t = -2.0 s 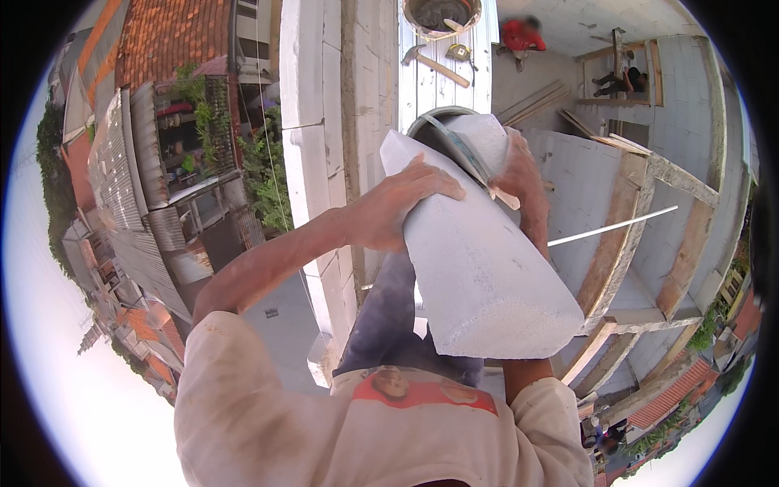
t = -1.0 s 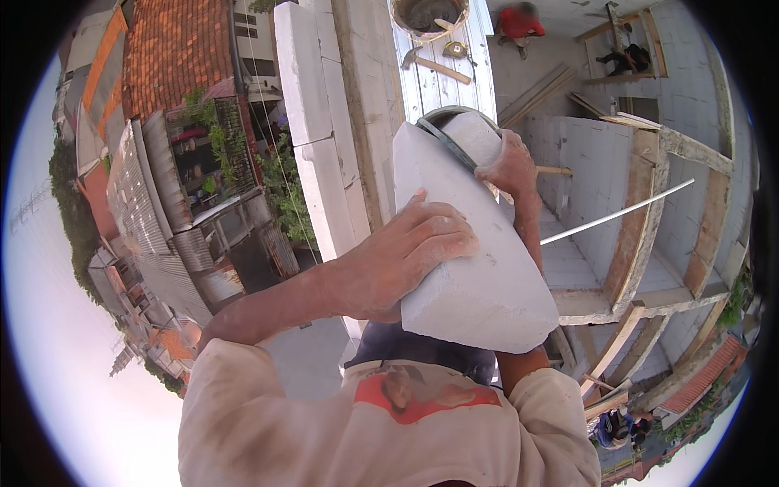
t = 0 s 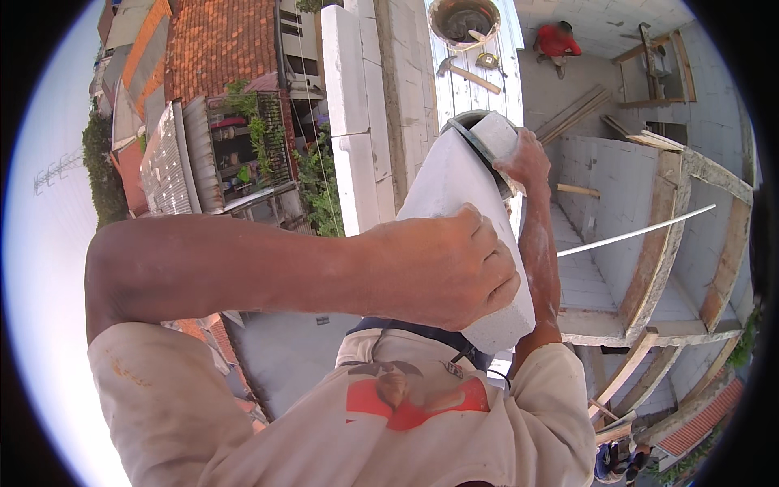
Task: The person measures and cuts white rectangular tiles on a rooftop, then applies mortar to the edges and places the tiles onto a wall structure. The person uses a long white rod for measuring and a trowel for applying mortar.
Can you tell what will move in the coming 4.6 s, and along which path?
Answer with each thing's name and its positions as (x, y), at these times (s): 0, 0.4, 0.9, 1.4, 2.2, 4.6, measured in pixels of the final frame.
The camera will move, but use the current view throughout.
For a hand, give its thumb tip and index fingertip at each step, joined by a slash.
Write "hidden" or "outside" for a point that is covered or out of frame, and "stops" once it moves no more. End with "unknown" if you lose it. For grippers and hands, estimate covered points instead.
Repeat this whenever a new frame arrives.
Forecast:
long white block: (463, 207) (477, 225) (463, 190) (458, 183) (478, 187) (447, 185)
left hand: (462, 282)/(491, 261) (451, 236)/(486, 226) (445, 195)/(472, 188) (452, 196)/(472, 174) (471, 157)/(458, 138) (489, 158)/(480, 148)
right hand: (499, 164)/(518, 133) (499, 162)/(519, 132) (500, 162)/(520, 132) (498, 163)/(520, 124) (539, 214)/(563, 215) unknown

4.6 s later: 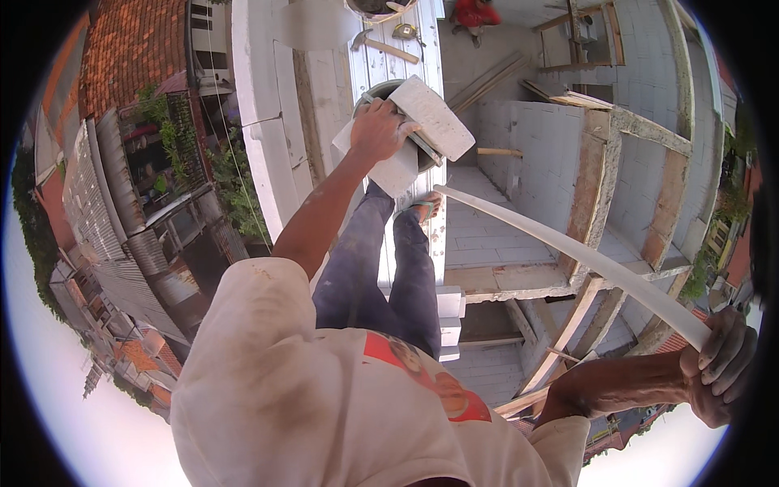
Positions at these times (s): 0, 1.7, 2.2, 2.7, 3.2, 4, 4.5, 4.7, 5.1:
long white block: (385, 164) (385, 164) (385, 164) (385, 164) (385, 164) (441, 200) (487, 210) (489, 205) (488, 203)
wide white block: (433, 117) (433, 117) (433, 117) (433, 117) (433, 117) (492, 156) (530, 185) (532, 186) (525, 190)
dark green bucket: (392, 116) (392, 116) (392, 116) (392, 116) (392, 116) (415, 240) (499, 251) (508, 246) (522, 249)
long white pipe: hidden (578, 259) (588, 300) outside outside (607, 457) (623, 428) (622, 415) (617, 401)
left hand: (416, 127)/(405, 118) (420, 128)/(403, 123) (421, 160)/(423, 135) (510, 189)/(470, 203) (512, 192)/(476, 204) (572, 273)/(555, 274) (584, 300)/(575, 296) (577, 294)/(571, 288) (639, 333)/(664, 318)

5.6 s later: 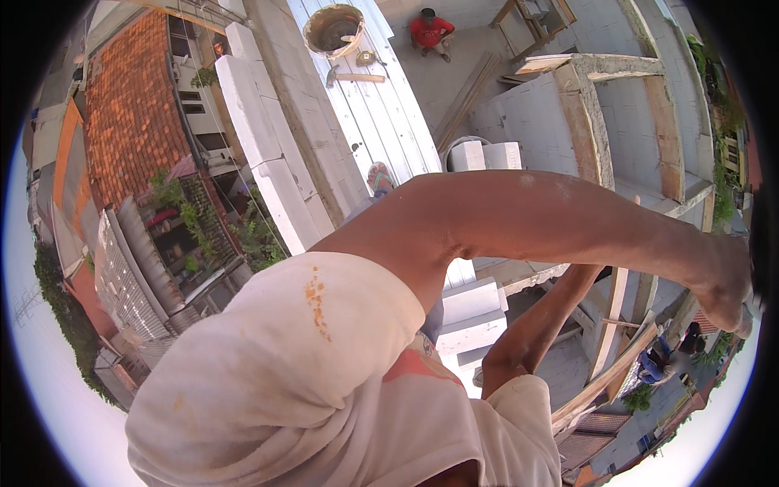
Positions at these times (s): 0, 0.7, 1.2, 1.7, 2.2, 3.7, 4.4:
long white block: (467, 157) (479, 162) (456, 158) (446, 154) hidden hidden hidden
wide white block: (503, 156) (506, 171) (478, 167) (462, 169) (451, 152) (432, 130) (434, 143)
dark green bucket: (469, 149) (490, 165) (467, 161) (456, 156) (447, 140) (425, 118) (433, 137)
long white pipe: (617, 234) (596, 245) (564, 242) (523, 236) (536, 260) (512, 183) (511, 163)
left hand: (721, 324)/(726, 299) (668, 331)/(665, 320) (629, 304)/(621, 297) (570, 262)/(550, 260) (513, 229)/(496, 225) (396, 161)/(395, 149) (398, 135)/(395, 122)
right hand: (622, 195)/(607, 212) (580, 210)/(567, 227) (512, 190)/(505, 201) (479, 192)/(478, 206) (543, 258)/(572, 232) (455, 142)/(458, 152) (450, 149)/(451, 150)

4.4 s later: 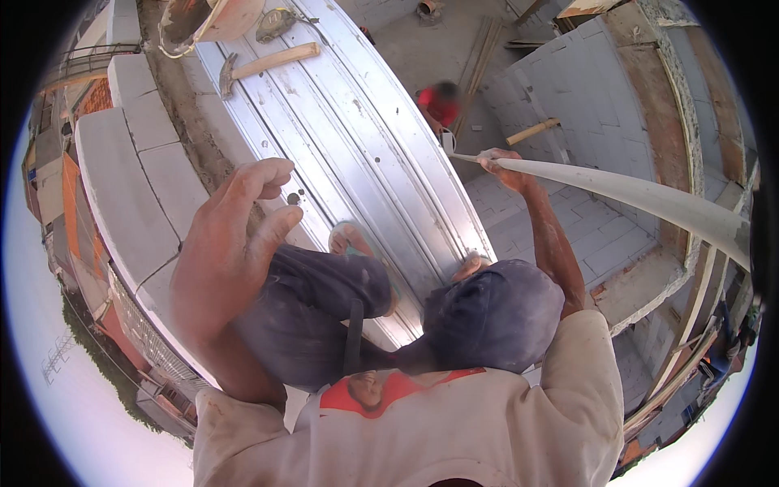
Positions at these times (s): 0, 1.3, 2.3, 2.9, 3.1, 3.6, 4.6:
dark green bucket: (444, 140) (465, 164) hidden (434, 107) stops
long white pipe: (602, 183) (601, 244) (650, 230) (648, 231) (653, 226) (633, 222) (633, 235)
left hand: (308, 216)/(291, 163) (307, 230)/(295, 186) (687, 242)/(678, 225) (615, 260)/(614, 234) (575, 184)/(581, 159) (397, 142)/(409, 111) (389, 137)/(409, 120)
right hand: (482, 161)/(483, 162) (552, 188)/(533, 197) (645, 398)/(644, 384) (551, 320)/(548, 326) (548, 312)/(545, 317) (523, 304)/(525, 313) (464, 407)/(478, 419)

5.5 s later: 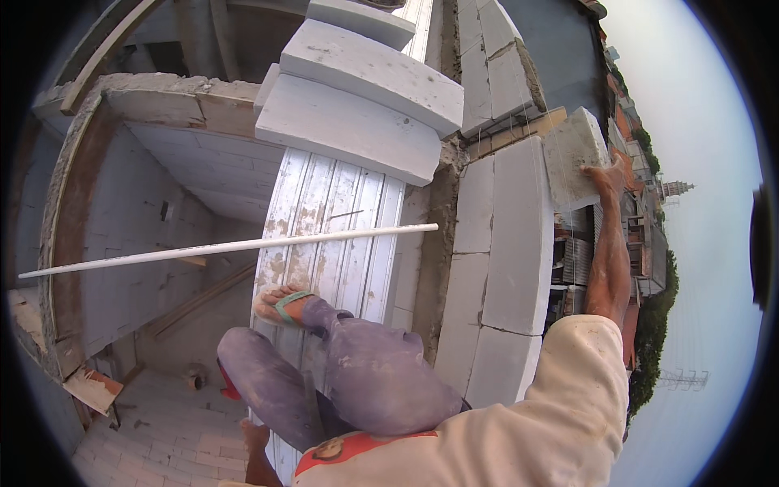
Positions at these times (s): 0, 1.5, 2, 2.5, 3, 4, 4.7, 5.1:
square mortar-stained white block: (576, 159) (195, 405) (221, 422) (227, 418) (237, 410) (222, 385) (208, 358) (202, 358)
left hand: (267, 419)/(250, 420) (228, 429)/(227, 403) (232, 422)/(227, 399) (232, 407)/(227, 390) (237, 400)/(235, 384) (269, 417)/(264, 451) stops
right hand: (587, 166)/(618, 156) (204, 348)/(200, 334) (225, 366)/(223, 353) (215, 356)/(225, 352) (228, 351)/(235, 341) (216, 324)/(218, 317) (206, 309)/(210, 299) (208, 316)/(209, 308)

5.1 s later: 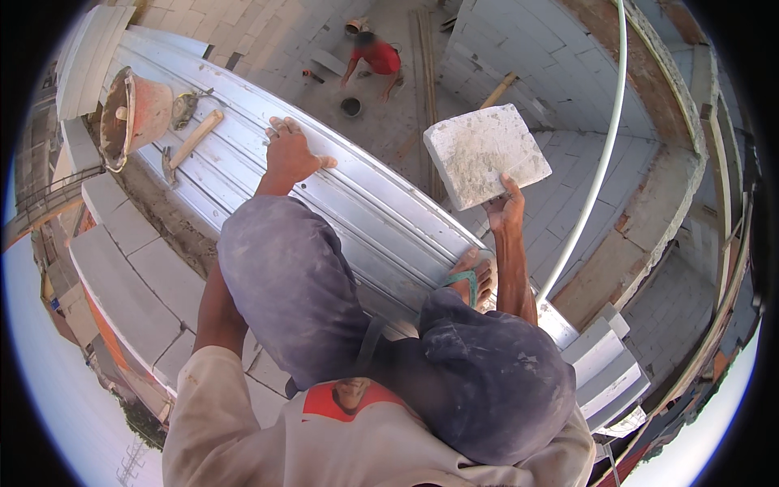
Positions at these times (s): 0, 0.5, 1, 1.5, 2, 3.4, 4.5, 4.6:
square mortar-stained white block: (487, 155) (467, 130) (433, 110) (422, 110) (415, 103) (345, 87) stops
right hand: (505, 175)/(500, 167) (485, 152)/(485, 146) (459, 134)/(460, 131) (453, 136)/(456, 133) (449, 128)/(455, 127) (455, 199)/(467, 187) (420, 201)/(434, 195) (420, 202)/(435, 196)

